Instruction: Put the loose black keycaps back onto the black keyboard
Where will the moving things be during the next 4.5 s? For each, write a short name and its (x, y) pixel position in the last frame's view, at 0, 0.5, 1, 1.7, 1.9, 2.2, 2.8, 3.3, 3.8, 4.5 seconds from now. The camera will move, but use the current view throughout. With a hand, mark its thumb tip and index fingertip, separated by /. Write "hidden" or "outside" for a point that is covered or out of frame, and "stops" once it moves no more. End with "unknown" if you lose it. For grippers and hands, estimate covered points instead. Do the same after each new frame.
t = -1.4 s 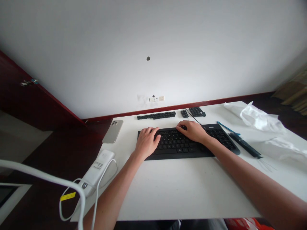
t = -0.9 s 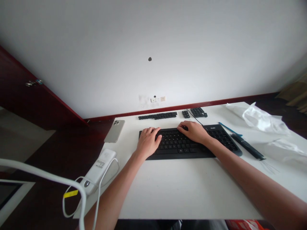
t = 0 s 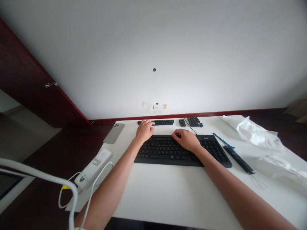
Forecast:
black keycap: hidden (154, 125) (151, 129) (155, 134) (157, 136) (160, 142) stops
left hand: (151, 127)/(155, 123) (153, 129)/(156, 125) (152, 129)/(153, 127) (157, 134)/(158, 133) (159, 137)/(159, 138) (162, 143)/(161, 144) (160, 142)/(161, 144) (161, 142)/(161, 145) (160, 144)/(158, 147) (152, 147)/(159, 146)
right hand: (173, 134)/(174, 137) (173, 134)/(174, 136) (173, 134)/(174, 136) (173, 134)/(174, 136) (174, 134)/(174, 136) (173, 134)/(174, 136) (174, 134)/(175, 136) (174, 134)/(175, 136) (173, 134)/(172, 133) (165, 144)/(160, 145)

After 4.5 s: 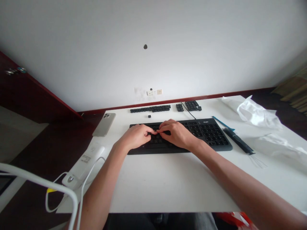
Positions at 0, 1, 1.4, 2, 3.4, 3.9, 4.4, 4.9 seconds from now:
black keycap: (149, 116) (149, 116) (147, 120) (156, 123) (160, 132) (159, 134) hidden hidden
left hand: (148, 137)/(156, 135) (150, 120)/(152, 120) (148, 120)/(149, 121) (155, 123)/(155, 117) (138, 115)/(140, 118) stops
right hand: (162, 133)/(156, 134) (164, 126)/(162, 128) (164, 126)/(162, 128) (161, 127)/(156, 123) (161, 133)/(159, 134) (161, 133)/(159, 138) (164, 132)/(160, 136) (162, 116)/(155, 114)

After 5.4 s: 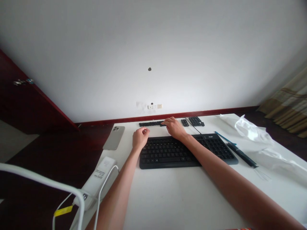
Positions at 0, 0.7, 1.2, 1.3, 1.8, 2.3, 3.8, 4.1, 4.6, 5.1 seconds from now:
black keycap: (164, 125) (164, 128) (167, 128) (171, 133) (175, 144) (174, 147) hidden hidden hidden hidden
black keycap: (161, 125) (161, 128) (164, 127) (164, 127) (164, 127) (164, 127) (164, 127) (164, 128) (180, 136) (173, 148)
right hand: (168, 125)/(160, 124) (163, 130)/(159, 127) (167, 129)/(164, 127) (172, 134)/(169, 132) (177, 144)/(174, 143) (177, 146)/(174, 148) (168, 130)/(164, 128) (166, 129)/(164, 130) (182, 137)/(179, 137) (175, 150)/(172, 149)

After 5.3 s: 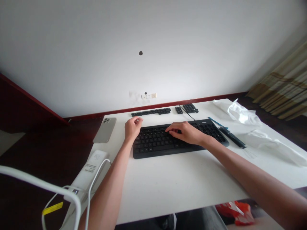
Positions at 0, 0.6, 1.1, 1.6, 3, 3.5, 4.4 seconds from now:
black keycap: (167, 132) (170, 128) (167, 127) (170, 131) (170, 126) (169, 130) (170, 130)
right hand: (170, 132)/(166, 132) (173, 128)/(170, 128) (169, 131)/(165, 126) (172, 130)/(170, 130) (174, 126)/(169, 127) (171, 130)/(168, 130) (174, 131)/(168, 129)

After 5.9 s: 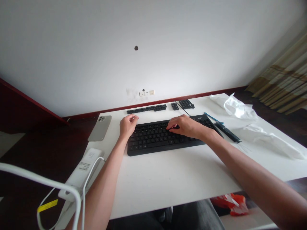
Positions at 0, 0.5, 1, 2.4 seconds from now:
right hand: (171, 130)/(167, 130) (169, 133)/(168, 135) (169, 127)/(167, 131) (168, 120)/(163, 119)

